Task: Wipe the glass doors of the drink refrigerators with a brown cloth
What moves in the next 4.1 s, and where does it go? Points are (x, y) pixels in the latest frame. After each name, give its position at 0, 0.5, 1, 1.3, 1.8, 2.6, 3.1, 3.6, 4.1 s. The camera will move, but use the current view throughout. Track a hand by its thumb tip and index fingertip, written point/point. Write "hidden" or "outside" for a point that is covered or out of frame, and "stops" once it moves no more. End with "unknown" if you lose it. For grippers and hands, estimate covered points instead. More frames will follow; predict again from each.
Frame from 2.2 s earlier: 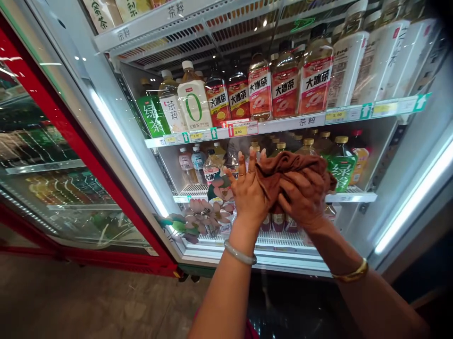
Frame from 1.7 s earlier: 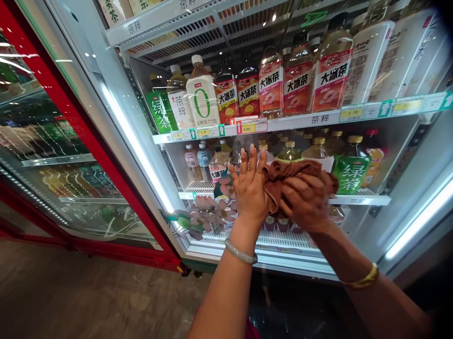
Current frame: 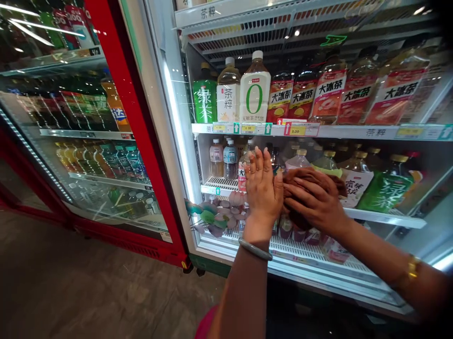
brown cloth: (311, 188) (276, 179) (248, 172) (238, 142) (258, 162) (314, 196) (355, 208) (373, 204) (418, 193)
left hand: (279, 174)/(266, 149) (245, 171)/(242, 151) (228, 172)/(225, 158) (202, 171)/(210, 165) (214, 176)/(207, 160) (294, 195)/(290, 173) (328, 209)/(324, 184) (345, 215)/(338, 191) (367, 235)/(388, 211)
right hand: (292, 195)/(284, 196) (265, 187)/(253, 185) (237, 189)/(228, 180) (224, 157)/(218, 152) (243, 175)/(235, 176) (308, 207)/(301, 204) (343, 217)/(338, 213) (357, 214)/(355, 209) (390, 213)/(390, 207)

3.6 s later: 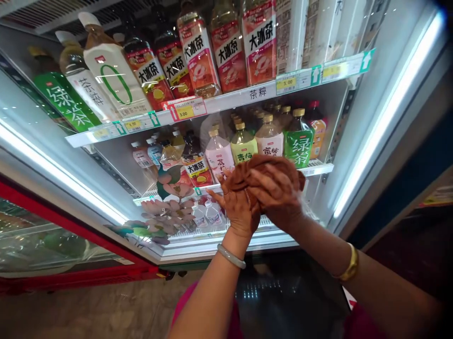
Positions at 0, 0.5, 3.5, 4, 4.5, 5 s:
brown cloth: (266, 175) (296, 152) (355, 153) (326, 188) (339, 167) (307, 166)
left hand: (253, 192)/(240, 171) (274, 204)/(273, 181) (290, 202)/(292, 176) (337, 218)/(318, 174) (321, 183)/(326, 158) (344, 211)/(338, 158)
right hand: (257, 189)/(252, 186) (282, 179)/(279, 174) (323, 173)/(339, 152) (325, 178)/(323, 181) (324, 184)/(331, 162) unknown

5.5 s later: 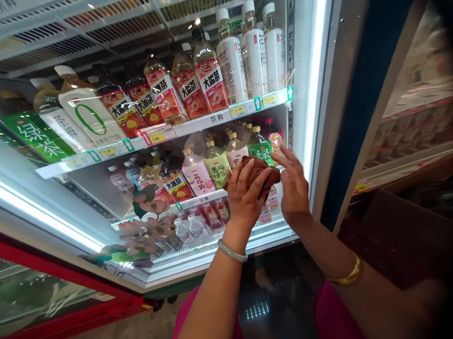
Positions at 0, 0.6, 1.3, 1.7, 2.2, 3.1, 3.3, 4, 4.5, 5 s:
brown cloth: (258, 177) (202, 186) (224, 204) (222, 212) (222, 215) (237, 206) (214, 192) (251, 198) stops
left hand: (265, 185)/(266, 168) (213, 192)/(205, 178) (223, 207)/(222, 197) (224, 213)/(221, 205) (225, 218)/(225, 210) (243, 211)/(244, 199) (235, 203)/(221, 186) (260, 204)/(257, 194) (255, 204)/(256, 194) (258, 201)/(260, 190)
right hand: (284, 173)/(273, 152) (239, 185)/(234, 167) (234, 189)/(233, 171) (236, 191)/(233, 174) (231, 205)/(226, 189) (249, 192)/(245, 177) (254, 194)/(250, 179) (260, 198)/(253, 182) (261, 194)/(255, 179) (273, 183)/(270, 168)

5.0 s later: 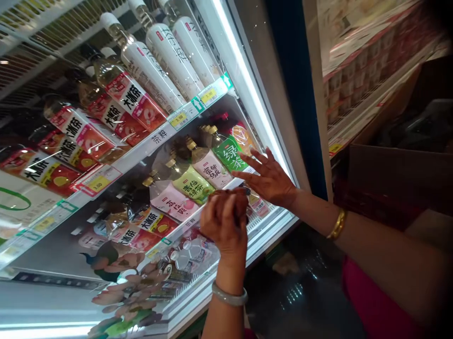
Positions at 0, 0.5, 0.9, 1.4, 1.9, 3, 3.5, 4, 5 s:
brown cloth: (228, 207) (233, 199) (255, 206) (249, 195) (245, 192) (265, 191) (259, 197) (256, 216) (216, 242)
left hand: (238, 208)/(234, 198) (242, 203)/(237, 191) (264, 206)/(265, 198) (257, 200)/(255, 188) (255, 196)/(251, 184) (273, 195)/(274, 186) (271, 201)/(274, 194) (264, 213)/(267, 210) (219, 245)/(222, 240)
right hand: (248, 182)/(233, 172) (249, 179)/(234, 169) (254, 177)/(237, 167) (259, 171)/(247, 156) (262, 171)/(251, 154) (270, 167)/(263, 149) (267, 179)/(261, 160) (259, 188)/(249, 174) (231, 223)/(212, 221)

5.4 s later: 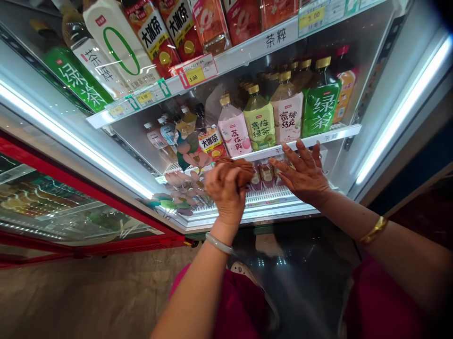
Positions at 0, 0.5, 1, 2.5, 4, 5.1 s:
brown cloth: (235, 173) (234, 180) (258, 178) (276, 167) (339, 167) (353, 160)
left hand: (239, 179)/(238, 169) (237, 187)/(234, 178) (255, 182)/(247, 170) (256, 196)/(241, 175) (321, 183)/(317, 156) (324, 181)/(310, 153)
right hand: (279, 174)/(272, 160) (282, 174)/(273, 160) (254, 209)/(245, 196) (267, 182)/(261, 182) (340, 174)/(336, 169) (351, 164)/(347, 156)

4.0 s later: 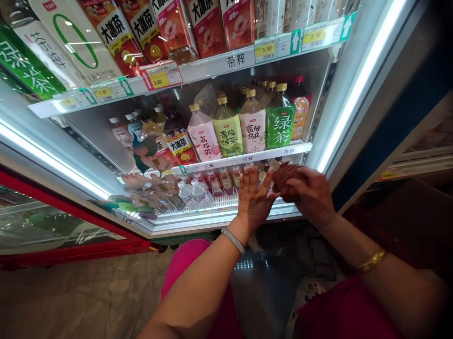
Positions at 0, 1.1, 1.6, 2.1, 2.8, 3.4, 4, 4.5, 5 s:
brown cloth: (289, 181) (297, 176) (289, 162) (268, 163) (240, 165) (221, 157) (226, 158) (229, 146) (207, 136)
left hand: (276, 193)/(271, 170) (277, 192)/(265, 167) (259, 187)/(241, 165) (238, 186)/(217, 165) (223, 186)/(198, 166) (217, 183)/(186, 165) (210, 182)/(186, 159) (196, 152)/(169, 119) (158, 157)/(127, 129)
right hand: (290, 187)/(286, 182) (296, 179)/(293, 171) (281, 166)/(283, 157) unknown

